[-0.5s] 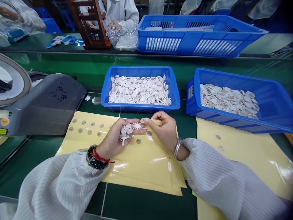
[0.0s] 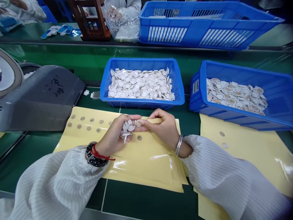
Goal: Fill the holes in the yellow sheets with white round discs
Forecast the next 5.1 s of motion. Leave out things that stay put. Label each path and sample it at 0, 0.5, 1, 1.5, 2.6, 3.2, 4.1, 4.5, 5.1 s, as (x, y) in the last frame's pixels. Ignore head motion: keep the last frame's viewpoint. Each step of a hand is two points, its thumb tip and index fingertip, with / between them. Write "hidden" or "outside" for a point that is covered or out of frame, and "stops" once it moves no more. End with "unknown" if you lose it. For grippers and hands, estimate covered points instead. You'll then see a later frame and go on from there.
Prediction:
wooden tweezers: (154, 121) (154, 121) (155, 120) (157, 124) (154, 124) (152, 129) (152, 118) stops
left hand: (132, 117)/(141, 117) (131, 116)/(141, 117) (139, 120)/(142, 125) (143, 121)/(143, 128) (141, 119)/(142, 125) (141, 119)/(141, 125) (140, 119)/(142, 120) stops
right hand: (141, 121)/(151, 122) (140, 121)/(151, 123) (142, 121)/(152, 120) (142, 123)/(154, 125) (142, 122)/(140, 117) (142, 123)/(138, 124) (138, 117)/(140, 119) stops

